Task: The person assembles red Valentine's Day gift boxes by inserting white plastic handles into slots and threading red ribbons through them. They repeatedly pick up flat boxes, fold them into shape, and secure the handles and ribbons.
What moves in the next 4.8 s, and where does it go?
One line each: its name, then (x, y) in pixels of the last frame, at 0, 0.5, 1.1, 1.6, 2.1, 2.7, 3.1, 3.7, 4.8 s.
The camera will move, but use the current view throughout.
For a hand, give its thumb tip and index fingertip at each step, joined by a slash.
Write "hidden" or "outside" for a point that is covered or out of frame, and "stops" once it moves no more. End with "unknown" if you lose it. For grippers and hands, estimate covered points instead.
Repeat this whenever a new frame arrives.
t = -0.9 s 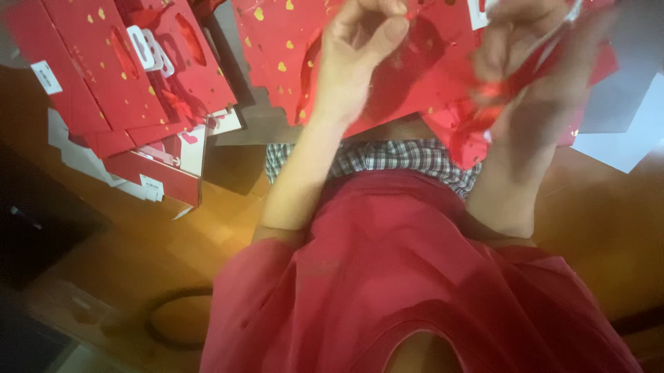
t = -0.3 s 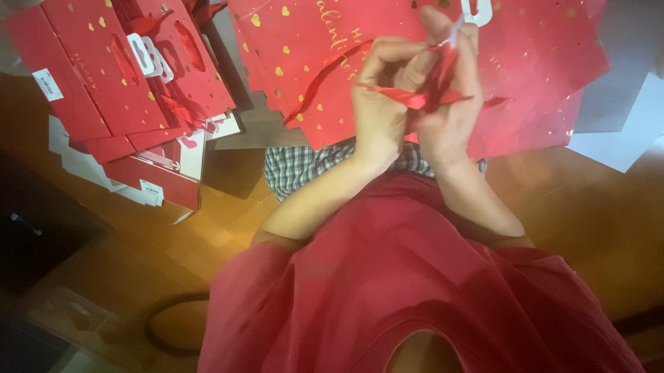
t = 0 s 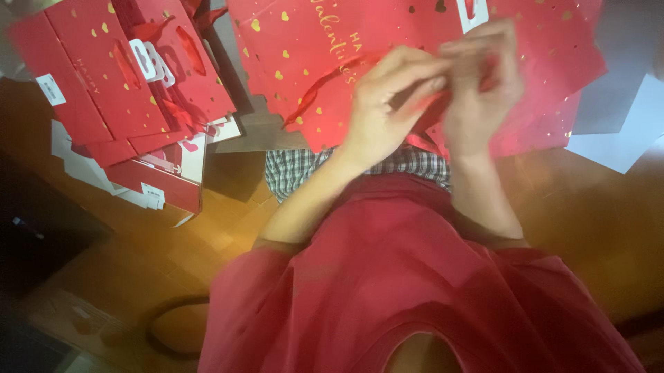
bunch of red ribbons: (441, 98) (494, 116) (501, 97) (443, 87) (440, 88) (432, 83) (437, 84) (439, 90) (431, 83)
red Valentine's gift bag with white hang tab: (348, 57) (350, 58) (411, 44) (398, 51) (390, 47) (392, 54) (398, 52) stops
left hand: (433, 88)/(441, 69) (474, 49)/outside (393, 19)/outside (378, 23)/(390, 4) (359, 34)/outside (405, 62)/(402, 40) (412, 58)/(400, 53) (404, 60)/(394, 54) (386, 47)/(386, 39)
right hand: (463, 51)/(457, 48) (661, 33)/(607, 67) (601, 42)/(573, 25) (430, 42)/(437, 7) (438, 59)/(446, 45) (456, 70)/(439, 8) (442, 68)/(442, 45) (435, 53)/(441, 58) (431, 38)/(459, 60)

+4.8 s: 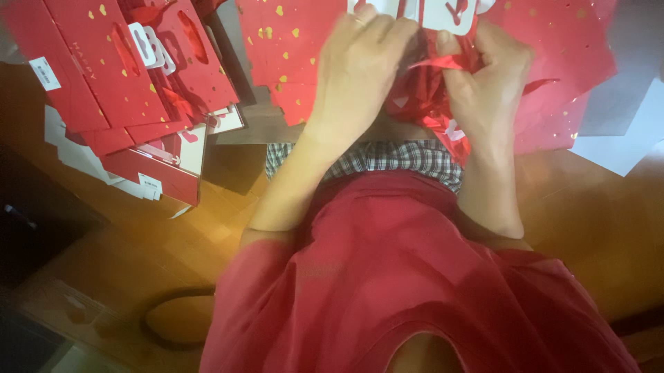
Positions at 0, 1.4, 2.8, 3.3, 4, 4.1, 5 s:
bunch of red ribbons: (441, 83) (444, 81) (449, 81) (445, 81) (445, 82) (441, 82) (496, 156)
red Valentine's gift bag with white hang tab: (415, 52) (400, 57) (400, 57) (400, 57) (408, 53) (407, 53) (401, 41)
left hand: (398, 45)/(398, 37) (423, 34)/(420, 35) (406, 27)/(413, 17) (407, 34)/(402, 24) (413, 36)/(402, 19) (413, 36)/(402, 21) (366, 19)/(359, 13)
right hand: (443, 36)/(471, 61) (441, 28)/(457, 34) (453, 56)/(442, 24) (460, 62)/(443, 25) (450, 58)/(454, 37) (446, 51)/(446, 38) (483, 61)/(505, 30)

